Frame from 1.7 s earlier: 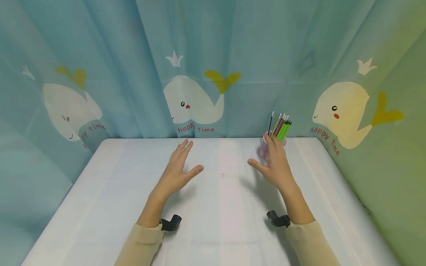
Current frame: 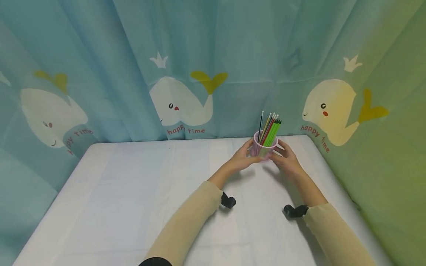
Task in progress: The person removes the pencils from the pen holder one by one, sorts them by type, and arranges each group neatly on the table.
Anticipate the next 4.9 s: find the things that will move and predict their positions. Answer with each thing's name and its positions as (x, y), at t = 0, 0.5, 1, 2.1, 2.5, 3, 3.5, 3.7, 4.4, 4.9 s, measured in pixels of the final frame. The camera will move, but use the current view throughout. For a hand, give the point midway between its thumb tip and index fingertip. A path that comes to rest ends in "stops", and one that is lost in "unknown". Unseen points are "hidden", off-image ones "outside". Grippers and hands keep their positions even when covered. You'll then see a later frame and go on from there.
pink pen holder with pencils: (264, 147) (263, 151) (258, 158) (238, 170) (230, 173) (221, 176) (213, 181) (209, 183) (204, 184) (205, 186)
left hand: (259, 147) (257, 152) (251, 160) (229, 171) (220, 176) (210, 176) (206, 177) (206, 178) (201, 181) (201, 183)
right hand: (273, 148) (271, 152) (266, 157) (247, 168) (239, 171) (231, 174) (222, 178) (218, 179) (213, 177) (209, 167)

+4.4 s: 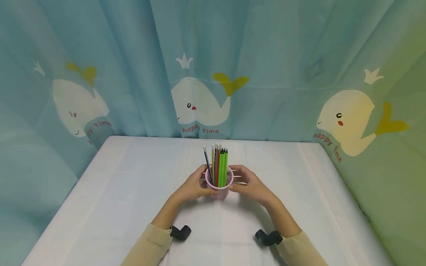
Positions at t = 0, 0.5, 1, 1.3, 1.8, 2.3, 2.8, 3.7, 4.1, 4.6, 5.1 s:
green pencil: hidden (226, 169) (238, 165) (246, 160) (255, 158) (251, 172) (247, 179) (244, 183) stops
right hand: (228, 177) (225, 168) (237, 163) (246, 159) (254, 154) (249, 161) (245, 169) (245, 169) (237, 165) (225, 165) (222, 169)

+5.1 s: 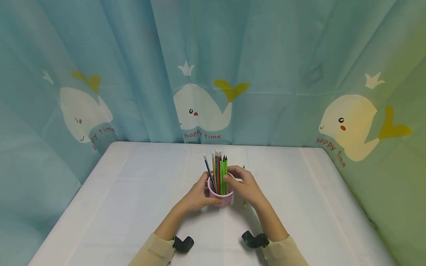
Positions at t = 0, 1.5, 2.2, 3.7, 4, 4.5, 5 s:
green pencil: (226, 175) (241, 179) hidden (279, 176) (271, 178) (266, 181) (264, 184)
right hand: (224, 173) (232, 174) (242, 168) (254, 161) (253, 164) (253, 166) (253, 169)

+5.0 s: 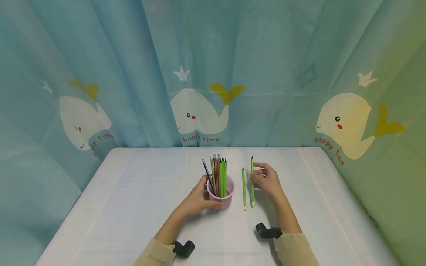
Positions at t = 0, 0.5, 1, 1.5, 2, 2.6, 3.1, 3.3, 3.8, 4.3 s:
green pencil: (252, 182) (251, 184) (251, 186) (243, 197) stops
right hand: (252, 170) (251, 172) (251, 174) (251, 175) (244, 172) (233, 170) (227, 172) (225, 173) (226, 175) (228, 179)

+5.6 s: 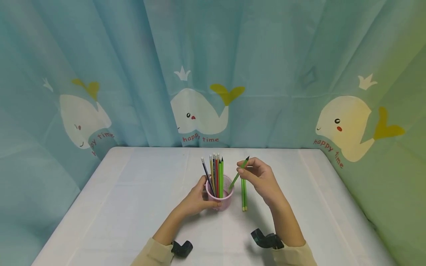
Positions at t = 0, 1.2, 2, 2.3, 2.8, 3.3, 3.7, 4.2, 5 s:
green pencil: hidden hidden (256, 182) (256, 187) (254, 191) (246, 199) stops
right hand: (241, 171) (256, 161) (255, 171) (255, 174) (253, 179) (252, 177) (244, 172) (230, 173) (222, 176)

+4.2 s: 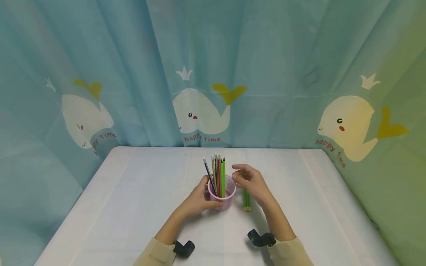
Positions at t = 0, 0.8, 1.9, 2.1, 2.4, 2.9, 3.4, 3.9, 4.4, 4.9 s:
green pencil: hidden (224, 179) (229, 178) (231, 177) (236, 173) (242, 170) (250, 167) (255, 165) (257, 168) (261, 169)
right hand: (232, 172) (224, 176) (228, 175) (231, 173) (236, 169) (244, 163) (252, 160) (256, 160) (258, 161) (262, 162)

